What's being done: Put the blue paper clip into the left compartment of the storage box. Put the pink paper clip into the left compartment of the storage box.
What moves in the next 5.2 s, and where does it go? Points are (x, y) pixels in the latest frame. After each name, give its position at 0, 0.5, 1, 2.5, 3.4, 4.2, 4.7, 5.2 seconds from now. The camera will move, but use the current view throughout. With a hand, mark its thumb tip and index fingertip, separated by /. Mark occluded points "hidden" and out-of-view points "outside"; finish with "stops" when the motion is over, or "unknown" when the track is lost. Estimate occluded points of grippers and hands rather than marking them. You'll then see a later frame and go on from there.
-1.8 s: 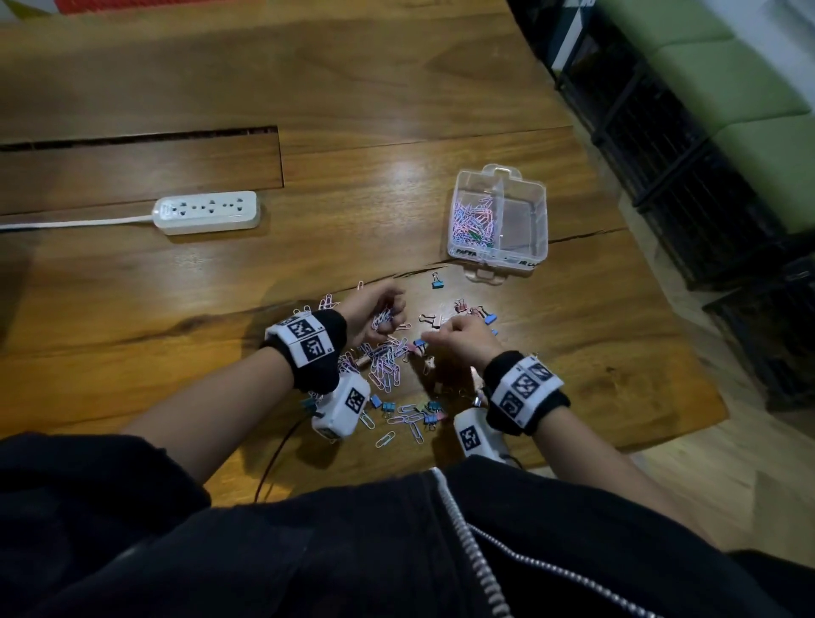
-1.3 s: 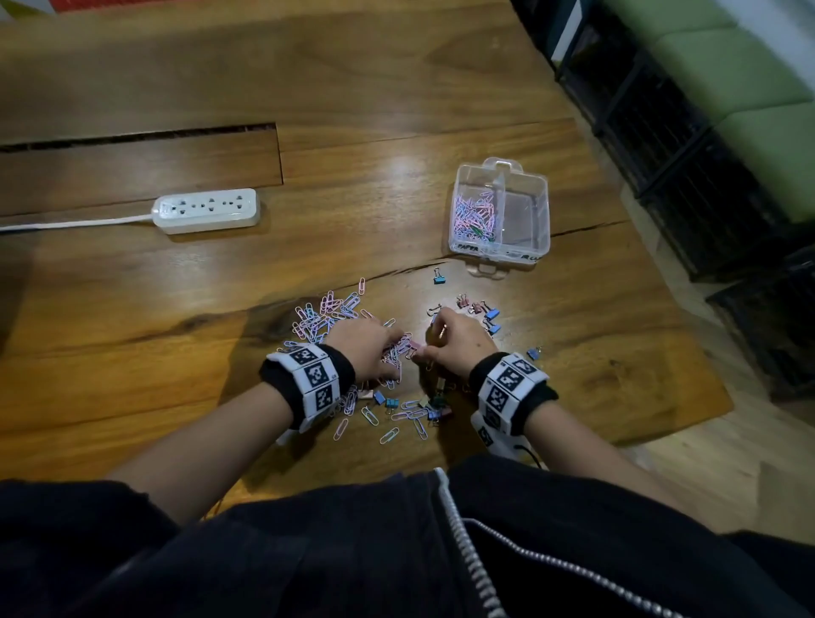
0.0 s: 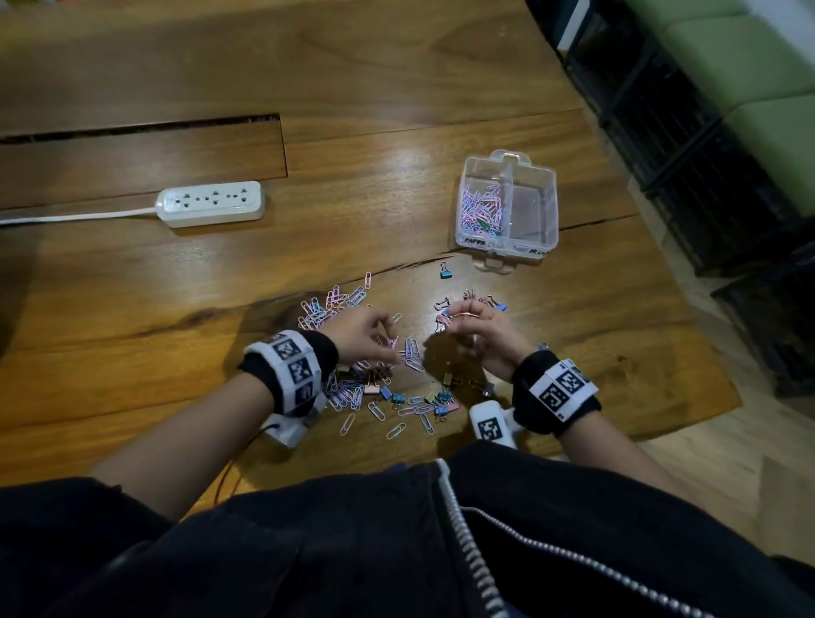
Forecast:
bunch of pink and blue paper clips: (366, 327) (368, 324) (370, 320) (382, 310) (490, 190) hidden hidden hidden
left hand: (403, 354)/(393, 342) (407, 350)/(401, 338) (382, 299)/(388, 316) (384, 299)/(381, 303) (503, 159)/(509, 164) (377, 325)/(385, 295) (380, 328)/(378, 327) (395, 326)/(387, 322)
right hand: (448, 328)/(450, 313) (407, 352)/(422, 340) (419, 352)/(412, 343) (428, 369)/(418, 350) (509, 190)/(508, 192) (396, 358)/(384, 301) (408, 348)/(405, 336) (409, 344)/(405, 334)

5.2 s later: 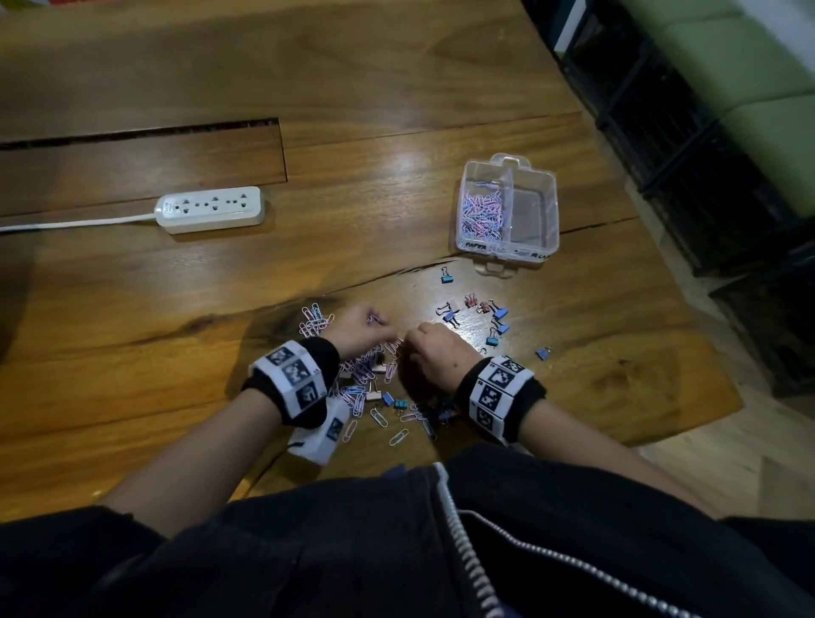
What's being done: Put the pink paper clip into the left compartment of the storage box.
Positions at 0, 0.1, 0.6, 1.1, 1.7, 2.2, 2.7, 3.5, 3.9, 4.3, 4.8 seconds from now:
bunch of pink and blue paper clips: (376, 320) (389, 342) hidden hidden (379, 340) hidden hidden (396, 348) hidden hidden hidden
small bunch of paper clips: hidden hidden (459, 330) (455, 332) (450, 335) hidden hidden hidden hidden (472, 352) (468, 429)
left hand: (397, 332)/(389, 328) (402, 363)/(394, 329) (408, 339)/(392, 338) (406, 335)/(395, 344) (387, 351)/(391, 336) (394, 322)/(385, 334) (415, 342)/(411, 338) (421, 333)/(418, 341) (436, 420)/(424, 392) (429, 379)/(418, 384) (417, 383)/(403, 383)
right hand: (411, 350)/(407, 339) (411, 349)/(409, 341) (460, 319)/(447, 312) (427, 358)/(443, 350) (451, 331)/(438, 326) (409, 363)/(418, 351) (423, 369)/(421, 351) (460, 338)/(472, 340) (466, 346)/(483, 345) (479, 357)/(462, 348) (447, 412)/(443, 422)

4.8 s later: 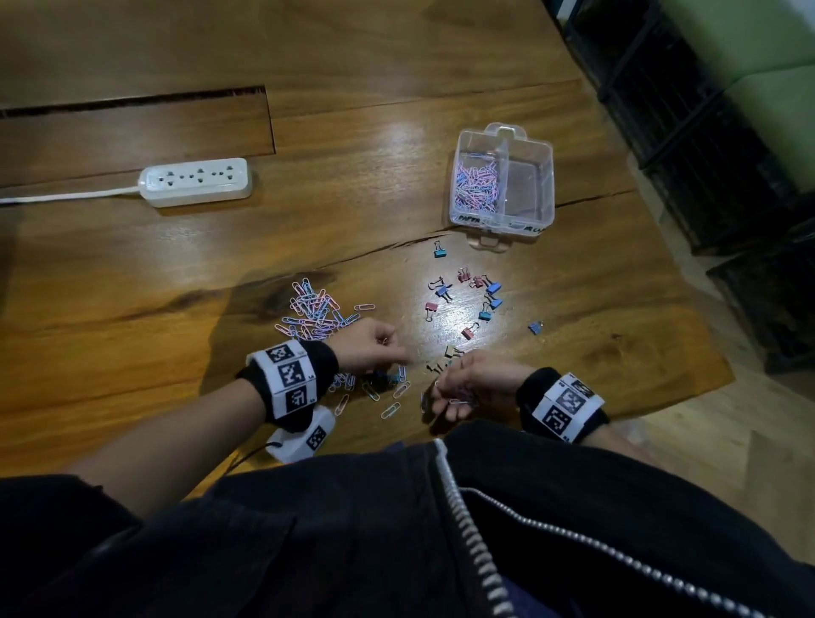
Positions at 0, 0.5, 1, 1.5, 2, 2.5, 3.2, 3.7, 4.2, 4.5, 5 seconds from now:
small bunch of paper clips: (458, 401) (444, 390) (430, 378) (416, 366) (421, 390) hidden hidden (408, 337) hidden hidden hidden
blue binder clip: hidden hidden hidden (379, 374) (379, 374) (373, 375) (369, 375) (349, 377) (349, 377) (349, 377) hidden
left hand: (409, 357)/(394, 356) (417, 377)/(400, 352) (413, 340)/(402, 350) (378, 342)/(359, 350) (376, 384)/(367, 383) (351, 352)/(329, 358) (361, 373)/(355, 362) (316, 317)/(303, 334) (329, 353)/(324, 368) (334, 386)/(356, 356) (348, 373)/(343, 363)
right hand: (438, 385)/(434, 394) (449, 355)/(443, 367) (415, 407)/(426, 395) (419, 368)/(414, 362) (416, 380)/(404, 378) (375, 375)/(392, 368) (385, 386)/(386, 373) (389, 343)/(390, 343) (398, 350)/(383, 357) (337, 411)/(338, 398) (373, 339)/(375, 344)

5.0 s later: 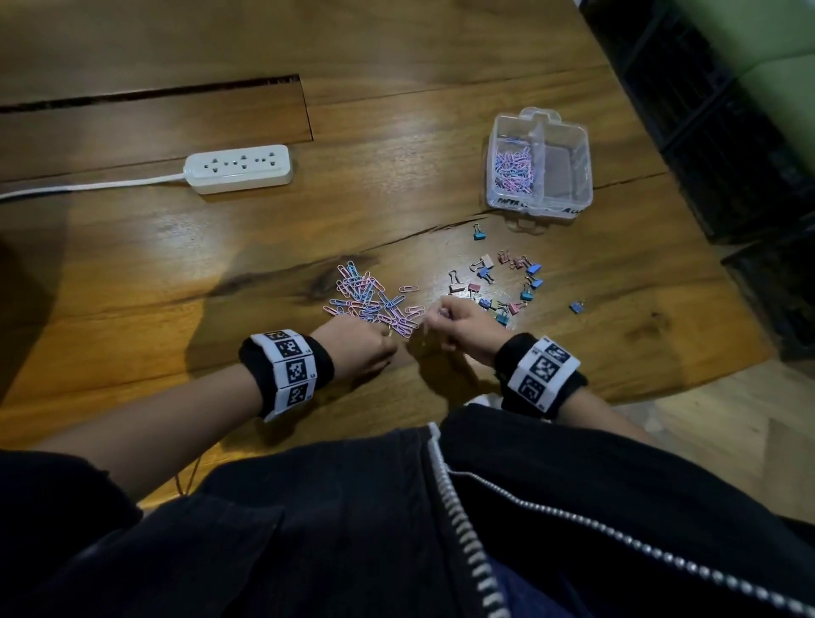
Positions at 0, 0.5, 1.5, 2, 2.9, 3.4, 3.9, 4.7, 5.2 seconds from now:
bunch of pink and blue paper clips: hidden (337, 299) hidden hidden (375, 265) (489, 172) (522, 161) hidden hidden
small bunch of paper clips: hidden (415, 310) (430, 312) (454, 275) (498, 202) hidden hidden hidden hidden
left hand: (399, 352)/(391, 343) (349, 279)/(352, 291) (368, 300)/(356, 312) (352, 249)/(326, 295) (378, 263)/(375, 272) (498, 157)/(504, 155) (543, 89)/(531, 131) (399, 308)/(394, 271) (403, 308)/(404, 302)
right hand: (423, 318)/(428, 322) (397, 325)/(408, 310) (426, 298)/(417, 278) (354, 302)/(381, 273) (488, 215)/(500, 222) (518, 151)/(517, 148) (560, 142)/(549, 135) (413, 329)/(397, 285) (428, 305)/(418, 299)

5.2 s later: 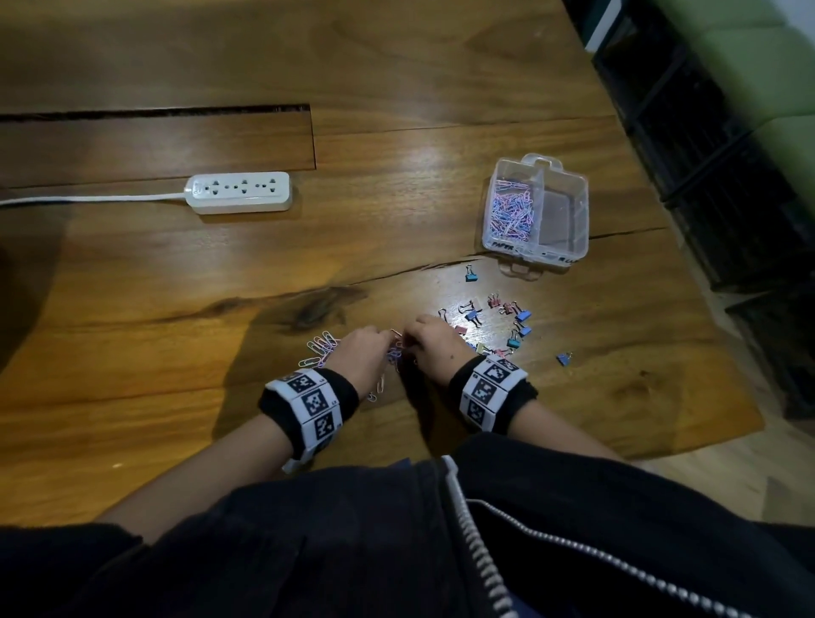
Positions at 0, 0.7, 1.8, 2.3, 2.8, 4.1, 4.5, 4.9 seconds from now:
small bunch of paper clips: hidden (436, 336) (430, 351) hidden hidden hidden (432, 355) hidden
left hand: (386, 346)/(388, 340) (373, 320)/(373, 335) (366, 397)/(379, 373) (407, 328)/(399, 329) (354, 369)/(309, 335) (352, 332)/(339, 351) (348, 407)/(330, 396) (343, 410)/(346, 392)
right hand: (412, 344)/(403, 336) (435, 333)/(431, 326) (414, 362)/(429, 352) (428, 354)/(429, 337) (428, 359)/(424, 350) (411, 350)/(401, 350) (432, 348)/(417, 336) (395, 365)/(406, 358)

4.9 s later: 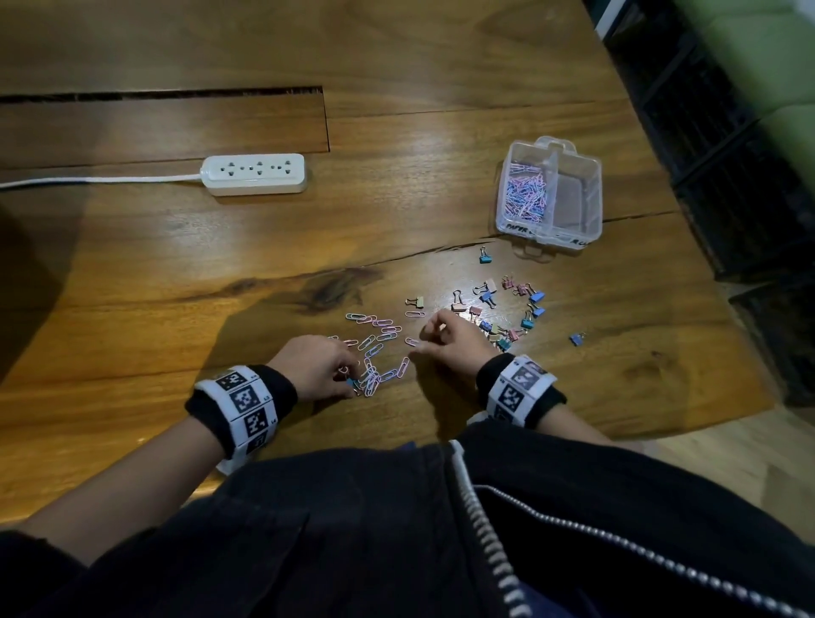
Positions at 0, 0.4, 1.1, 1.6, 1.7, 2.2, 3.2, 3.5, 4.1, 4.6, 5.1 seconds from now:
bunch of pink and blue paper clips: hidden hidden (360, 364) (327, 326) (314, 331) (313, 333) (312, 336) hidden hidden hidden (543, 193)
small bunch of paper clips: hidden hidden hidden hidden hidden hidden hidden (415, 333) hidden hidden (587, 239)
teal binder clip: (353, 382) (383, 300) (381, 300) (381, 300) (381, 300) (381, 300) (381, 300) (381, 300) (381, 300) (381, 300) hidden
left hand: (362, 387)/(364, 371) (398, 305)/(384, 287) (383, 347)/(366, 338) (332, 298)/(339, 307) (334, 296)/(330, 313) (364, 365)/(314, 340) (330, 309)/(340, 319) (345, 322)/(305, 355) (357, 337)/(339, 348) (373, 291)/(373, 312) (545, 169)/(560, 181)
right hand: (413, 344)/(424, 337) (397, 374)/(403, 351) (426, 329)/(428, 329) (404, 328)/(399, 340) (378, 350)/(386, 351) (394, 344)/(400, 349) (402, 367)/(399, 359) (419, 335)/(408, 331) (387, 341)/(393, 329) (433, 311)/(441, 321) (592, 239)/(578, 236)

